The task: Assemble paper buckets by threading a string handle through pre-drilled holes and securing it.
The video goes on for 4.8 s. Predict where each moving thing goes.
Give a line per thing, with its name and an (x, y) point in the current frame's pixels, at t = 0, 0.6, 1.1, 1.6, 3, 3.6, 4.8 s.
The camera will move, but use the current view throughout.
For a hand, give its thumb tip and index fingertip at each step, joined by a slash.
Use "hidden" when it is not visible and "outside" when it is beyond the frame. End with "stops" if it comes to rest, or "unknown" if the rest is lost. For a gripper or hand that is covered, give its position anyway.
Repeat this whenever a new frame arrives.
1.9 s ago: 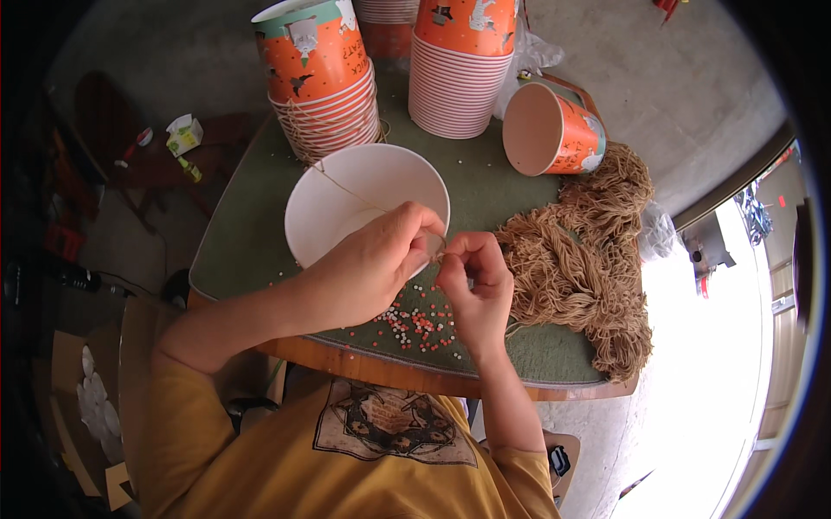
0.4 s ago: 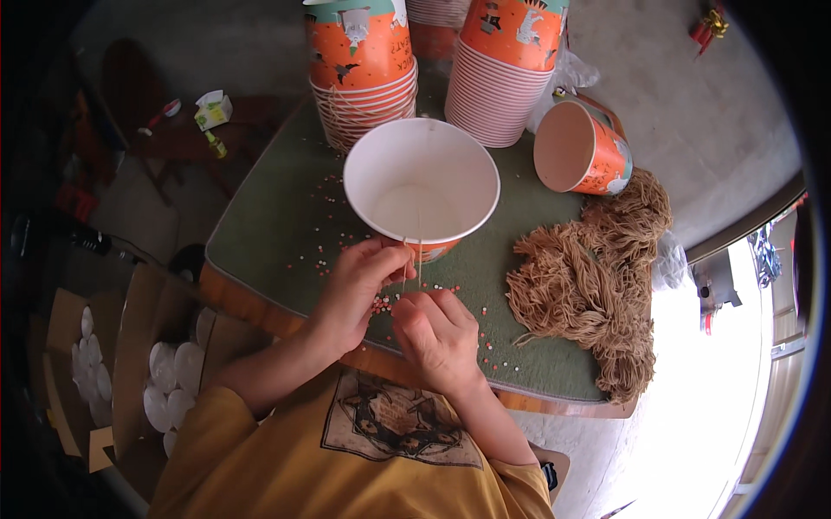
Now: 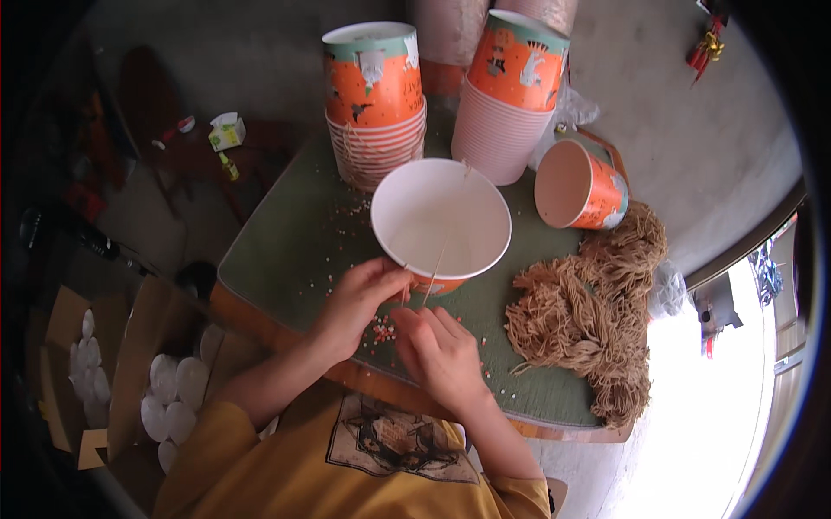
orange printed paper bucket: (440, 226) (407, 139) (366, 23) (379, 66) (371, 75) stops
orange printed paper bucket: hidden hidden hidden hidden (510, 37) (507, 157) (413, 245)
orange printed paper bucket: (518, 61) (518, 61) (518, 61) (518, 61) (582, 31) (569, 170) (550, 211)
piece of tan twine: (432, 275) (397, 172) (365, 88) (365, 88) hidden hidden hidden
left hand: (400, 274)/(405, 276) (357, 162)/(352, 99) (334, 66)/(317, 23) (343, 95)/(334, 51) (530, 100)/(521, 65) (529, 214)/(519, 216) (408, 278)/(421, 266)
right hand: (409, 332)/(405, 313) (519, 87)/(505, 97) (411, 23)/(425, 22) (414, 70)/(424, 71) (663, 56)/(665, 58) (615, 206)/(614, 208) (524, 372)/(519, 362)

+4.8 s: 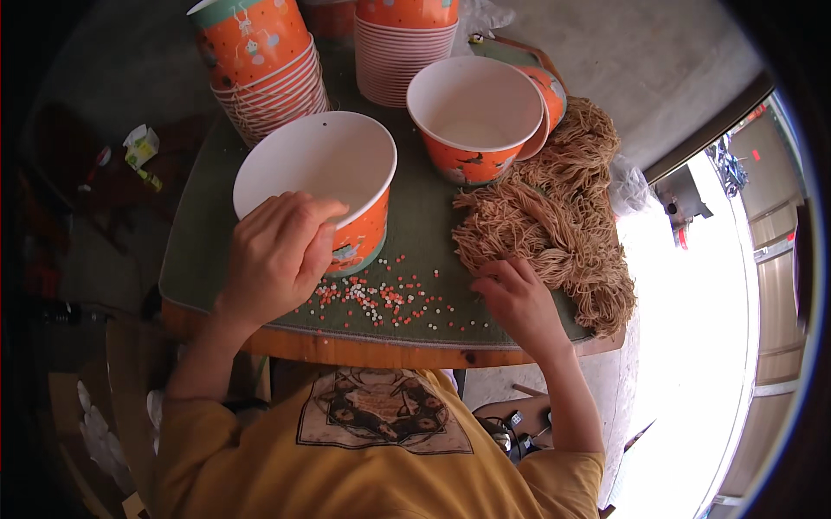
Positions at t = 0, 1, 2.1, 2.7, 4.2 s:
orange printed paper bucket: (318, 192) (319, 200) (321, 182) (322, 182) (336, 181)
piece of tan twine: hidden (459, 292) (459, 288) (382, 243) (419, 176)
left hand: (324, 229)/(332, 212) (296, 274)/(320, 242) (343, 248)/(363, 220) (368, 221)/(361, 222) (407, 201)/(405, 214)
right hand: (492, 298)/(483, 288) (382, 281)/(390, 280) (365, 242)/(380, 245) (380, 239)/(390, 239) (435, 192)/(436, 186)

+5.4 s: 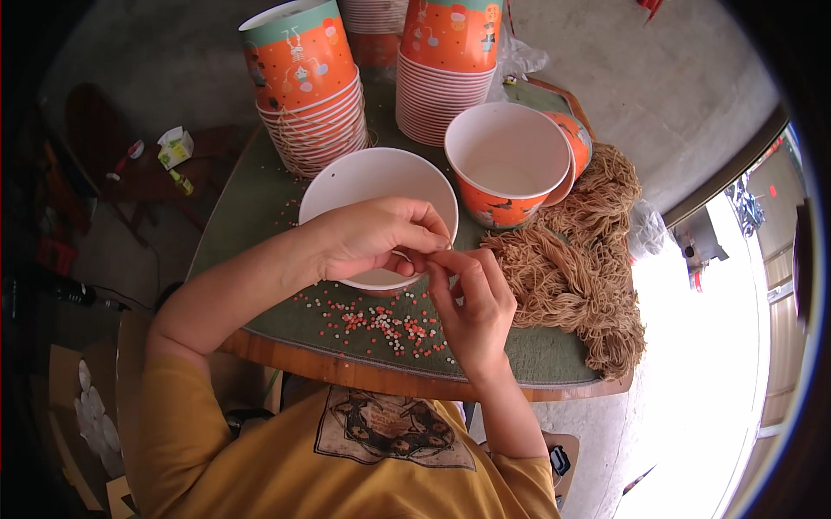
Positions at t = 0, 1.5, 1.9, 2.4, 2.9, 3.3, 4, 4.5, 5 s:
left hand: (442, 241)/(444, 242) (427, 262)/(427, 251) (418, 261)/(423, 253) (413, 263)/(412, 252) (404, 256)/(416, 242) (420, 260)/(423, 252) (425, 261)/(428, 260) (415, 256)/(421, 244) (424, 262)/(435, 241)

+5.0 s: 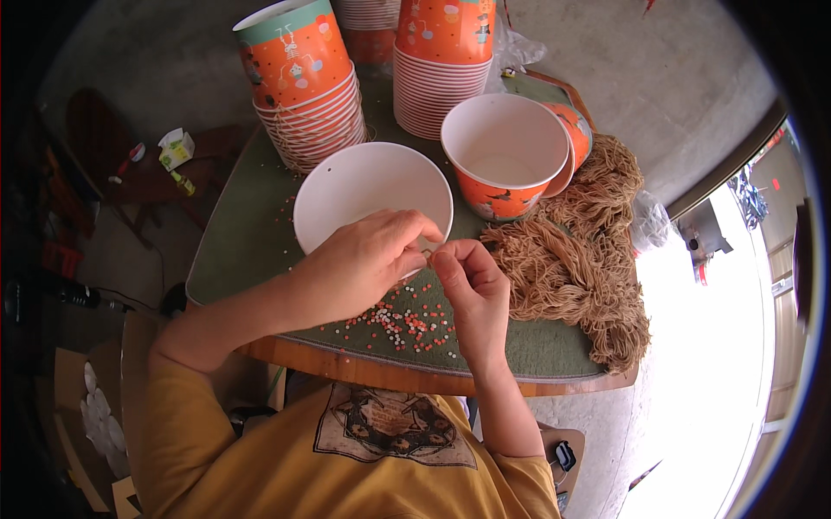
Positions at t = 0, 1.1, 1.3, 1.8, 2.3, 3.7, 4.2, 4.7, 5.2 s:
orange printed paper bucket: (373, 213) (373, 213) (373, 213) (373, 213) (373, 213) (373, 213) (373, 213) (373, 213) (358, 191)
piece of tan twine: (428, 252) (424, 252) (422, 251) (428, 251) (434, 251) (409, 277) (396, 315) (398, 315) (343, 319)
left hand: (422, 255)/(433, 234) (411, 250)/(409, 244) (408, 248)/(410, 238) (421, 253)/(416, 233) (425, 252)/(424, 215) (402, 248)/(415, 246) (386, 308)/(393, 296) (394, 304)/(406, 315) (337, 241)/(352, 249)
right hand: (439, 254)/(436, 256) (426, 260)/(434, 256) (422, 263)/(433, 259) (433, 253)/(441, 250) (441, 258)/(452, 245) (401, 296)/(410, 297) (387, 347)/(376, 344) (378, 353)/(374, 345) (350, 354)/(345, 344)

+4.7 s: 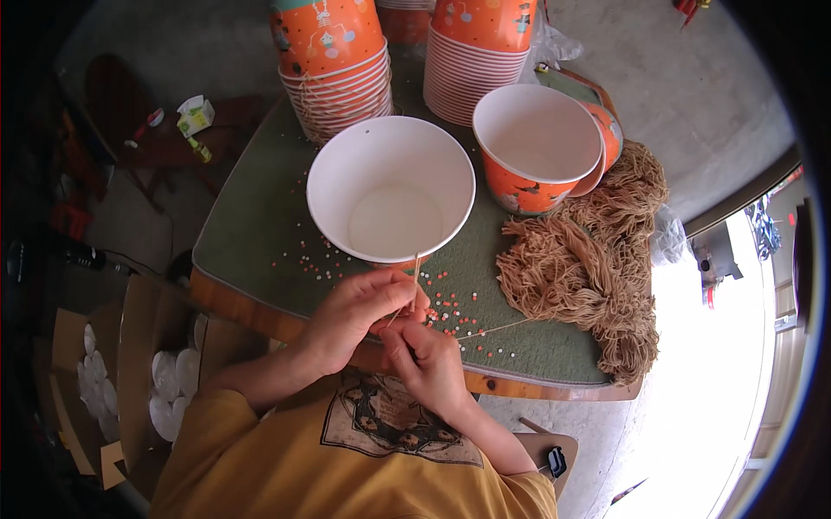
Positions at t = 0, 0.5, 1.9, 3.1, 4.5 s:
orange printed paper bucket: (391, 189) (383, 167) (353, 193) stops
piece of tan twine: (410, 301) (353, 300) (395, 213) (373, 212) (333, 176)
left hand: (408, 289)/(419, 301) (355, 217)/(370, 228) (428, 320)/(406, 289) (370, 253)/(370, 245) (406, 204)/(412, 203)
right hand: (386, 338)/(382, 330) (356, 336)/(352, 326) (474, 211)/(456, 196) (417, 252)/(431, 254) (444, 224)/(443, 212)

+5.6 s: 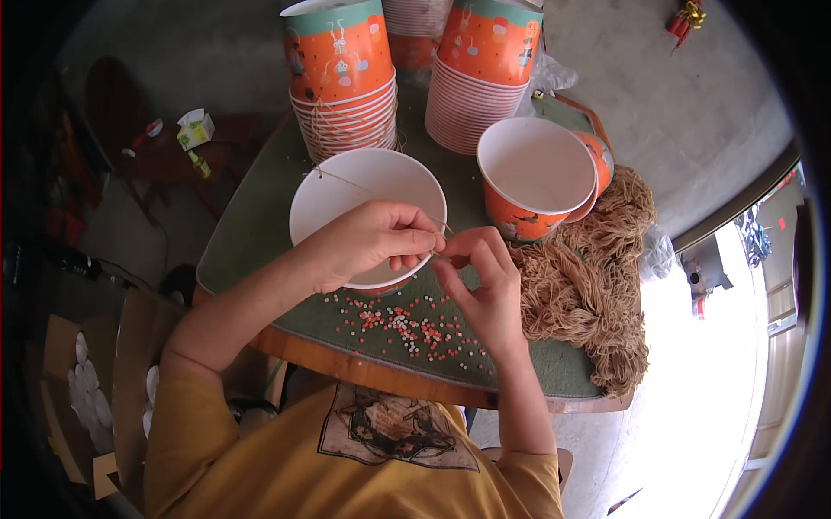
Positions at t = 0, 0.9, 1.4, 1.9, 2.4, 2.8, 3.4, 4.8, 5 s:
left hand: (434, 240)/(436, 249) (423, 249)/(427, 245) (425, 257)/(432, 246) (419, 266)/(431, 255) (423, 261)/(431, 253) (418, 259)/(418, 251) (412, 265)/(428, 251) (417, 265)/(418, 250) (422, 262)/(424, 242)
right hand: (435, 268)/(448, 255) (438, 274)/(442, 260) (434, 266)/(445, 262) (440, 267)/(447, 266) (434, 267)/(445, 268) (430, 270)/(443, 271) (431, 269)/(435, 267) (436, 263)/(442, 264) (435, 263)/(442, 259)

